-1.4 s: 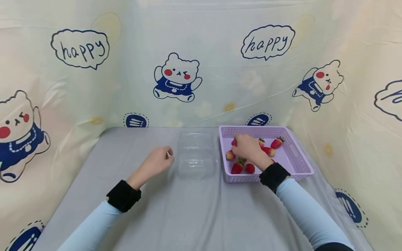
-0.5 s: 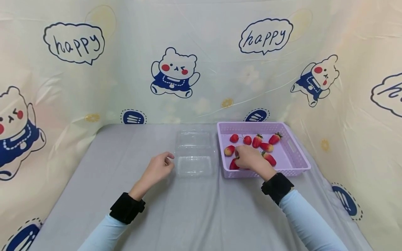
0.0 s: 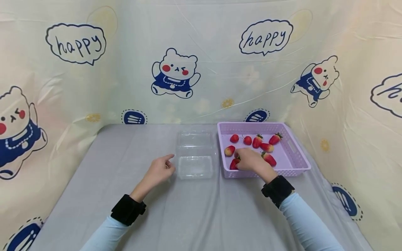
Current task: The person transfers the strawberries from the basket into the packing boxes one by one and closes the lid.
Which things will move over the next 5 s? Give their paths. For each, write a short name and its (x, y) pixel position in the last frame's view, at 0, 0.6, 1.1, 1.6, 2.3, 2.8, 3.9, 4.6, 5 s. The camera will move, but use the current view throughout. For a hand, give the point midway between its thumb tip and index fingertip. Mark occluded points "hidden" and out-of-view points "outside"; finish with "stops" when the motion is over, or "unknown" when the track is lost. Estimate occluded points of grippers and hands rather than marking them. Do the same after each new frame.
large red strawberry with green leaves: (234, 165) (234, 163) (232, 161) (232, 158) (231, 158) (231, 158) (232, 150) (229, 144) (226, 144)
right hand: (230, 163) (228, 162) (229, 160) (229, 157) (226, 159) (226, 159) (227, 153) (223, 145) (220, 145)

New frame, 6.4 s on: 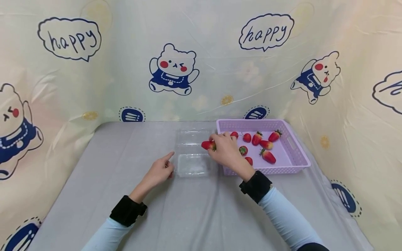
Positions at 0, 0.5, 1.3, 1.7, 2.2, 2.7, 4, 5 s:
large red strawberry with green leaves: (208, 145) (203, 148) (197, 153) (195, 155) (194, 158) (193, 158) (192, 159) (188, 157)
right hand: (203, 147) (197, 150) (192, 155) (191, 156) (188, 159) (188, 160) (191, 163) (186, 161)

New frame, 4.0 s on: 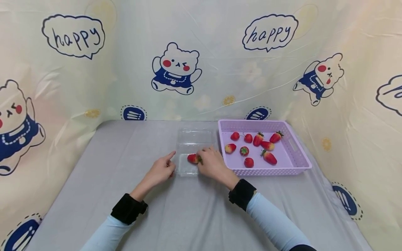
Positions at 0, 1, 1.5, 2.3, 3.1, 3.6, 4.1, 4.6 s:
large red strawberry with green leaves: (193, 159) (190, 157) stops
right hand: (193, 163) (188, 161) (185, 162) (183, 162) (183, 161) (187, 158) (200, 148) (217, 142)

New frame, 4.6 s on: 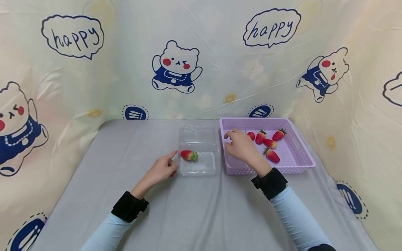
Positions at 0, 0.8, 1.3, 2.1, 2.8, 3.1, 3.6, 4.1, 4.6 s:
right hand: (218, 141) (236, 146) (239, 148) (241, 153) (239, 158) stops

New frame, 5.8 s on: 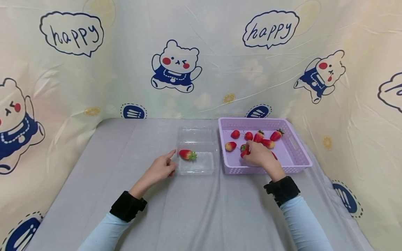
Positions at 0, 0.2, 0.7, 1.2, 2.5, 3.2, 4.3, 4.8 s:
small red strawberry: (245, 154) (244, 154) (242, 152) (240, 149) (231, 146) (223, 147) (211, 150) (205, 152)
right hand: (238, 153) (237, 153) (235, 153) (232, 149) (223, 146) (215, 148) (203, 151) (197, 152)

